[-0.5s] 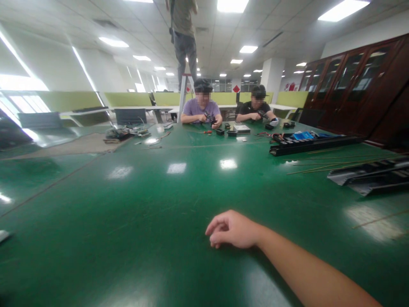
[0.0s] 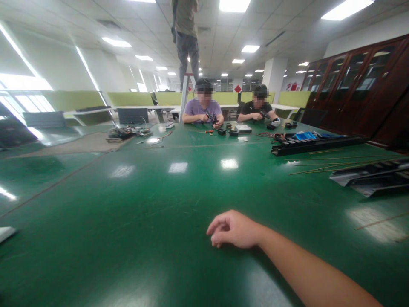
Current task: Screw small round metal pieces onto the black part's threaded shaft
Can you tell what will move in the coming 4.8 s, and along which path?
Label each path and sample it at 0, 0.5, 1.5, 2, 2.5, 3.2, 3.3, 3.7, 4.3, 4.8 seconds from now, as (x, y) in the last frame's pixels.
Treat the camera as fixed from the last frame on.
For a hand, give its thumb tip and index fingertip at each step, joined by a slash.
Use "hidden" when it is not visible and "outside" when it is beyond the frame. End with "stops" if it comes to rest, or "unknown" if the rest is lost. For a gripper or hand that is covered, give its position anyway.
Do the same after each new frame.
round metal piece: hidden (121, 205) (203, 223) stops
right hand: (211, 244)/(208, 237) (213, 236)/(210, 229) (223, 228)/(214, 214) (220, 227)/(213, 222) (220, 228)/(215, 225) (220, 228)/(216, 226) stops

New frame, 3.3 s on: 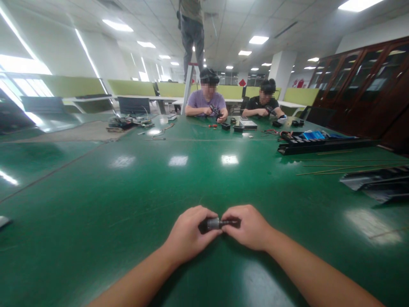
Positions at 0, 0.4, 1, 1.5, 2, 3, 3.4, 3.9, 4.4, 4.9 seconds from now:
round metal piece: (212, 224) (212, 223) (211, 223) (211, 224) (210, 222) (210, 222) (209, 220) (208, 219) stops
left hand: (219, 231)/(216, 221) (218, 230)/(216, 220) (218, 231)/(215, 221) (217, 230)/(215, 221) (217, 230)/(215, 220) (216, 228)/(214, 218) (215, 228)/(214, 218) (214, 226)/(213, 216) stops

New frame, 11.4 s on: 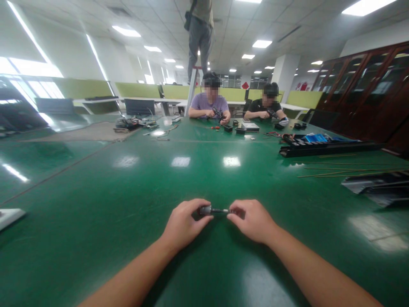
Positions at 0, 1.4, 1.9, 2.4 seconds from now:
right hand: (229, 216)/(230, 217) (227, 219)/(225, 216) (224, 220)/(224, 220) (219, 222)/(212, 217)

